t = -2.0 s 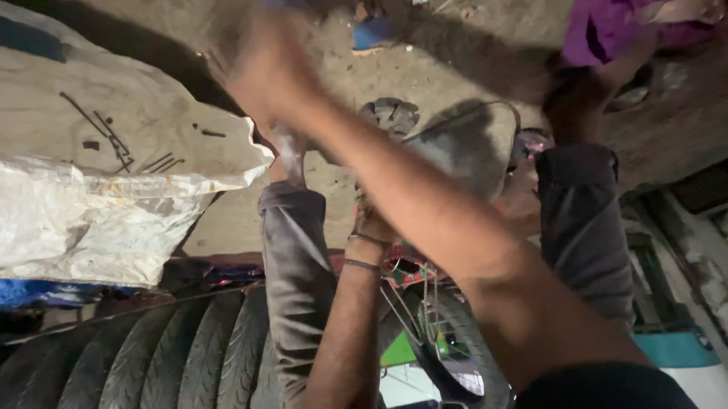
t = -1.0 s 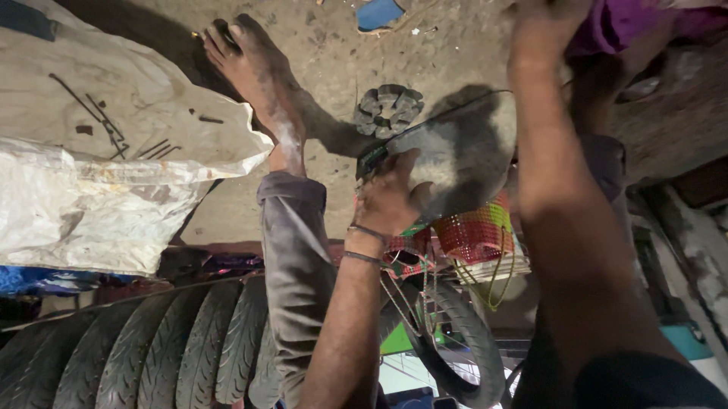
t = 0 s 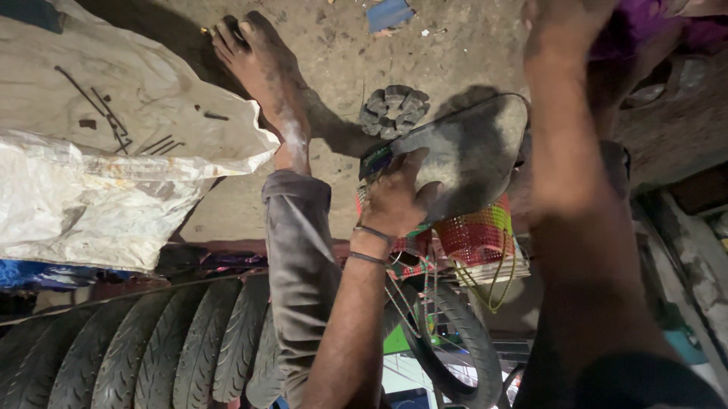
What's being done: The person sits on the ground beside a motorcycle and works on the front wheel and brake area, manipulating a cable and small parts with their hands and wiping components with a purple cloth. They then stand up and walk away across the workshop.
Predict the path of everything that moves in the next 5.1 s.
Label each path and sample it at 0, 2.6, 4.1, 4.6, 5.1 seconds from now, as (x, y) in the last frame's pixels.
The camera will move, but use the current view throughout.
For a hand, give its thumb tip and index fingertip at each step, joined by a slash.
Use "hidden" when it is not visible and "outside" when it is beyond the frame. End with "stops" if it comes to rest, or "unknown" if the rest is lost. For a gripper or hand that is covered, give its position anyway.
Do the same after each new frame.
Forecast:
left hand: (435, 186)/(422, 149) (431, 183)/(420, 153) (427, 178)/(415, 138) (415, 196)/(407, 164) (425, 182)/(414, 144)

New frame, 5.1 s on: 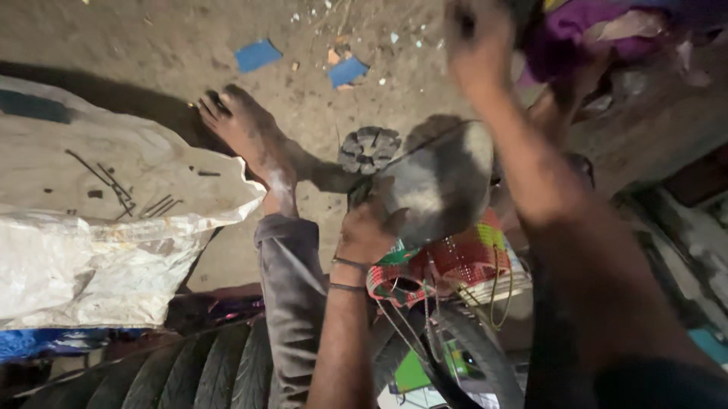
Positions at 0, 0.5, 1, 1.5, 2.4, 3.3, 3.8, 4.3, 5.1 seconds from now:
left hand: (405, 213)/(390, 178) (379, 189)/(368, 165) (386, 154)/(383, 133) outside outside unknown
right hand: (445, 12)/(451, 14) (405, 280)/(406, 275) (444, 227)/(443, 219) (478, 217)/(471, 192) (462, 208)/(458, 188) (651, 156)/(645, 139) outside unknown

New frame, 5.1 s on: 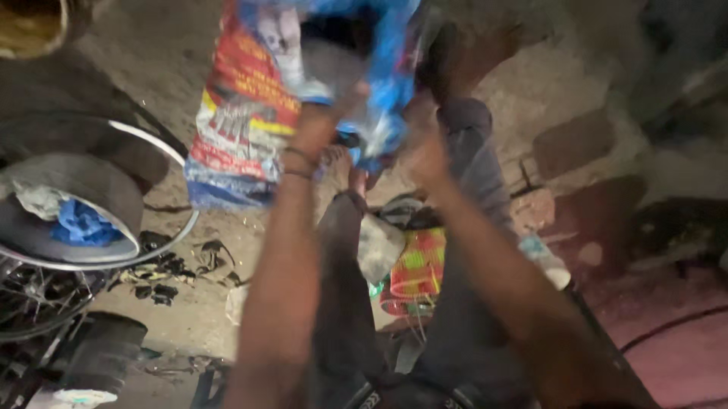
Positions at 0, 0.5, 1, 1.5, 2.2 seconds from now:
blue printed plastic bag: (362, 74) outside hidden outside outside
left hand: (363, 90)/(358, 93) (354, 31)/(344, 37) unknown
right hand: (399, 126)/(404, 96) (499, 93)/(519, 44) unknown

